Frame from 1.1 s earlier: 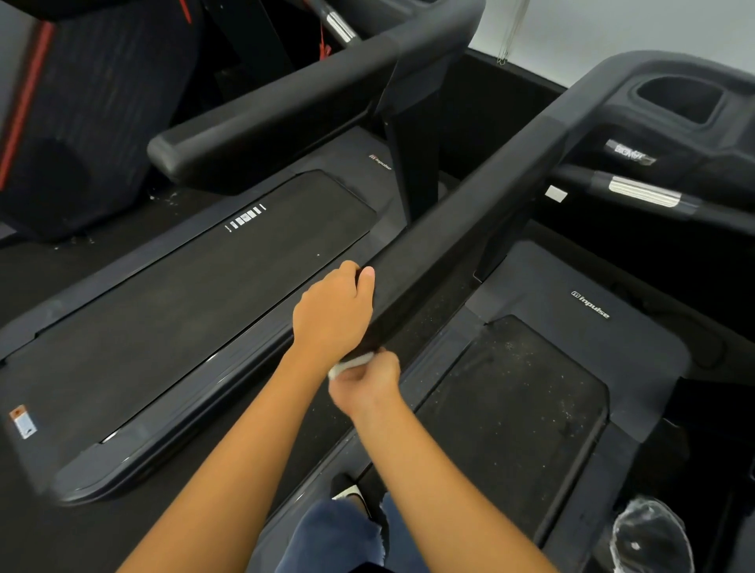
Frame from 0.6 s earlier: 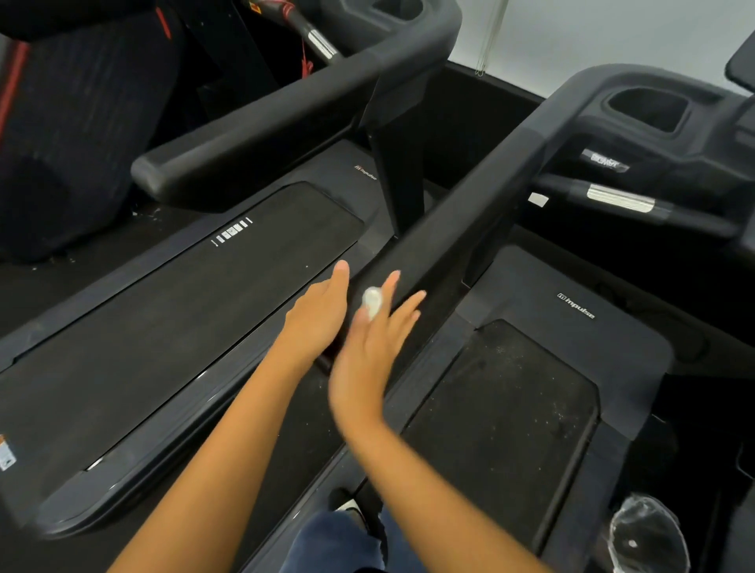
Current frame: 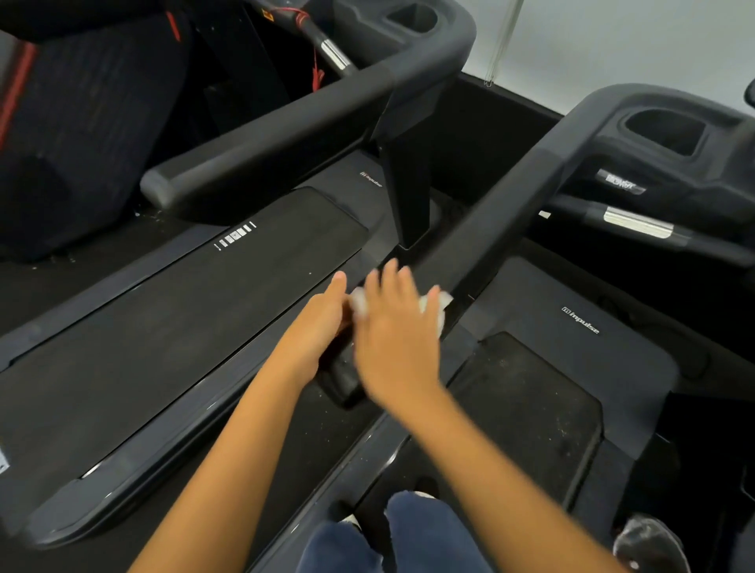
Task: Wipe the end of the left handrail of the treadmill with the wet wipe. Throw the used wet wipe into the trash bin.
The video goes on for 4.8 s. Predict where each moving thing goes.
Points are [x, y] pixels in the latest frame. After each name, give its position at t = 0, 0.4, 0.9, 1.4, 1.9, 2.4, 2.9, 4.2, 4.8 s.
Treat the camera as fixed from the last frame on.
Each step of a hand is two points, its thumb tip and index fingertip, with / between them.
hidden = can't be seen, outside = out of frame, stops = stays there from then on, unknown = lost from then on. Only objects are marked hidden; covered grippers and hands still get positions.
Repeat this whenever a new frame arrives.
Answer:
white wet wipe: [399, 310] [471, 202] [490, 205] [496, 193] [532, 178] [614, 194] outside outside outside
left hand: [343, 272]/[377, 302] [382, 256]/[401, 280] [437, 223]/[437, 256] [454, 214]/[457, 234] [464, 210]/[469, 209] [596, 208]/[599, 223] outside outside outside
right hand: [367, 310]/[381, 271] [469, 206]/[475, 189] [471, 198]/[479, 178] [500, 201]/[507, 177] [529, 185]/[544, 172] [611, 195]/[620, 167] outside outside outside

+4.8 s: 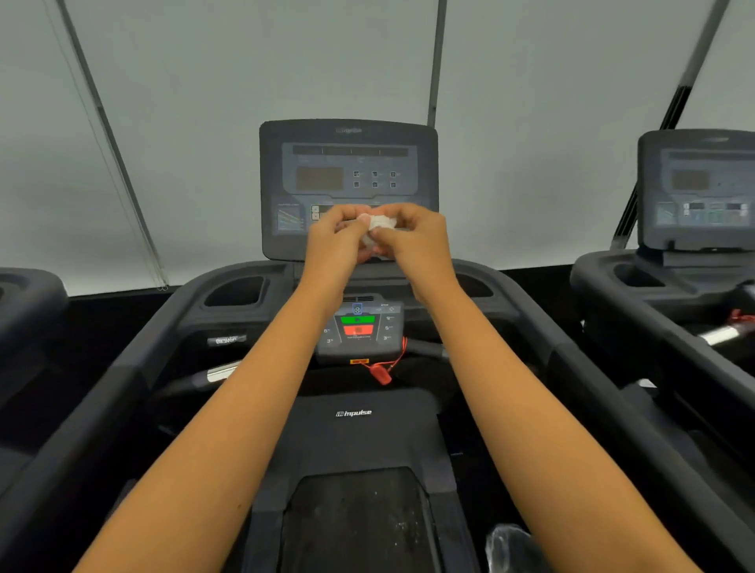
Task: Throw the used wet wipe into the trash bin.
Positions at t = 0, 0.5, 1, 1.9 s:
white wet wipe: [377, 227] [409, 303] [475, 433] [523, 565]
left hand: [365, 222]/[372, 217] [402, 314]/[409, 306] [460, 427]/[467, 422] [491, 533]/[493, 516]
right hand: [373, 232]/[369, 219] [405, 310]/[405, 303] [474, 434]/[473, 428] [523, 566]/[546, 564]

